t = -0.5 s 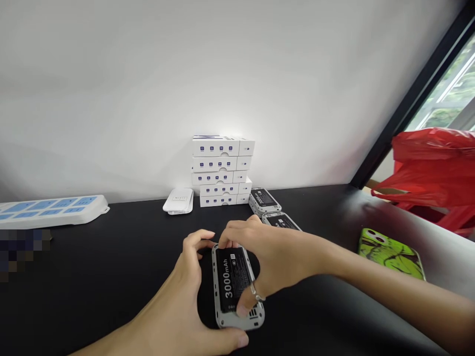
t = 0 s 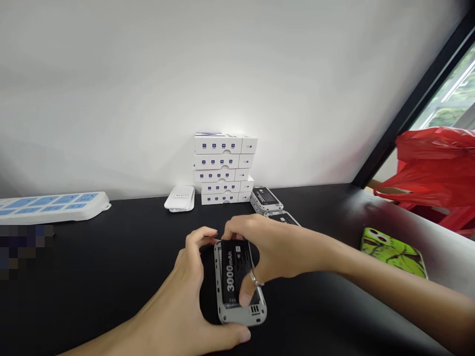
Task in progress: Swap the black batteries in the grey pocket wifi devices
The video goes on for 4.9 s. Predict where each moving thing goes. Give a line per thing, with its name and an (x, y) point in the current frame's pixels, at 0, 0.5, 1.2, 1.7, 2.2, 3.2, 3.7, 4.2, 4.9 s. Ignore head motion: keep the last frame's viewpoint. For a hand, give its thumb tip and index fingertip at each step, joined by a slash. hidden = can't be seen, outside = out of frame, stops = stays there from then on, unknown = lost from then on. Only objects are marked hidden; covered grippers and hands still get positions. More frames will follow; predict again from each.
grey pocket wifi device: (240, 284) (241, 289) (241, 283) (271, 197) (266, 194) stops
black 3000mAh battery: (237, 273) (239, 263) (239, 276) (271, 193) (265, 191) stops
grey pocket wifi device: (284, 219) (284, 219) (284, 219) (284, 219) (284, 219) (237, 288) (240, 293) (235, 285) (235, 284)
black 3000mAh battery: (284, 220) (284, 220) (284, 220) (284, 220) (284, 220) (235, 282) (238, 283) (248, 228) (234, 217)
left hand: (238, 321)/(212, 234) (241, 324)/(214, 236) (251, 337)/(211, 234) (242, 317)/(215, 240) (240, 318)/(216, 241) (238, 333)/(220, 241) (237, 334)/(219, 247) (235, 323)/(216, 243) (235, 323)/(216, 244)
right hand: (244, 298)/(231, 249) (225, 246)/(227, 245) (274, 331)/(217, 254) (282, 211)/(265, 186) (271, 190)/(275, 176) (224, 311)/(235, 262) (237, 314)/(237, 253) (244, 221)/(241, 225) (231, 223)/(235, 213)

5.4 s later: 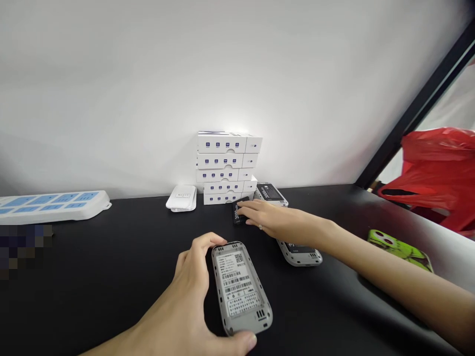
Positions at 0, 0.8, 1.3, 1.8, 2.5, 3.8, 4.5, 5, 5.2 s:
grey pocket wifi device: (241, 289) (230, 269) (215, 224) (215, 220) stops
grey pocket wifi device: (300, 252) (300, 252) (300, 252) (300, 252) (285, 270) (246, 293) (245, 293) (247, 295) (241, 300)
black 3000mAh battery: (299, 247) (299, 247) (299, 247) (293, 254) (284, 264) (259, 228) (242, 214) stops
left hand: (244, 330)/(222, 246) (230, 294)/(217, 234) (223, 281)/(215, 239) (224, 283)/(218, 241) (233, 291)/(222, 242) (244, 332)/(224, 239) (245, 335)/(230, 246) (241, 331)/(231, 256) (250, 345)/(228, 265)
right hand: (257, 219)/(241, 219) (243, 292)/(217, 245) (217, 250)/(211, 215) (247, 249)/(240, 214) (307, 310)/(272, 239) (249, 221)/(247, 217) (254, 223)/(243, 217) (248, 291)/(234, 242) outside/(225, 235)

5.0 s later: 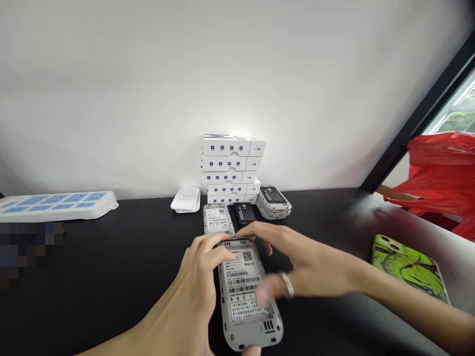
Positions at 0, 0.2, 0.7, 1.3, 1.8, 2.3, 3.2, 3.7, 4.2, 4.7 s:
grey pocket wifi device: (274, 199) (274, 199) (274, 199) (274, 199) (282, 243) (253, 297) (247, 292) (252, 294) stops
black 3000mAh battery: (273, 196) (273, 196) (273, 196) (273, 196) (284, 237) (251, 292) (249, 288) (263, 250) (248, 210) (246, 210)
grey pocket wifi device: (249, 295) (244, 300) (218, 217) stops
left hand: (244, 331)/(234, 257) (252, 345)/(231, 265) (242, 312)/(240, 277) (233, 300)/(243, 270) (252, 325)/(240, 267) (246, 350)/(235, 253) (242, 348)/(230, 248) (245, 353)/(227, 249) outside/(227, 249) outside/(230, 252)
right hand: (250, 291)/(237, 244) outside/(229, 236) (224, 244)/(215, 202) (278, 215)/(265, 171) (298, 282)/(273, 205) (277, 351)/(247, 275) (269, 332)/(251, 269) (262, 251)/(262, 224) (251, 223)/(245, 211) (286, 351)/(228, 252)

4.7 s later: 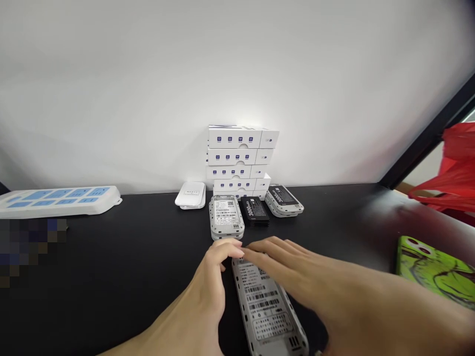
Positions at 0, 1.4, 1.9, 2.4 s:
grey pocket wifi device: (267, 305) (229, 211) stops
grey pocket wifi device: (284, 199) (286, 202) (282, 312) (275, 310)
black 3000mAh battery: (283, 195) (286, 199) (279, 313) (273, 309)
left hand: outside/(241, 256) (264, 327)/(257, 287) (267, 355)/(258, 280) outside/(254, 280)
right hand: outside/(237, 255) (294, 220)/(282, 175) (298, 349)/(271, 270) (290, 353)/(269, 284)

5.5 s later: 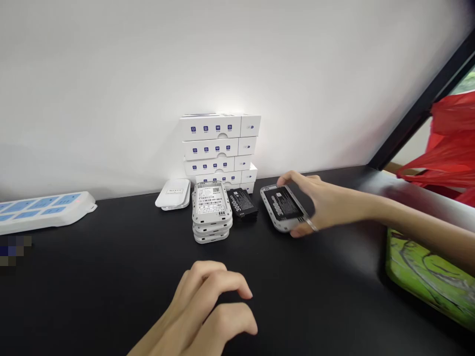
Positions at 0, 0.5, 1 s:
grey pocket wifi device: (284, 208) (258, 314) (257, 318)
black 3000mAh battery: (283, 204) (256, 314) (255, 315)
right hand: (293, 236)/(281, 191) (277, 353)/(252, 294) outside/(246, 288)

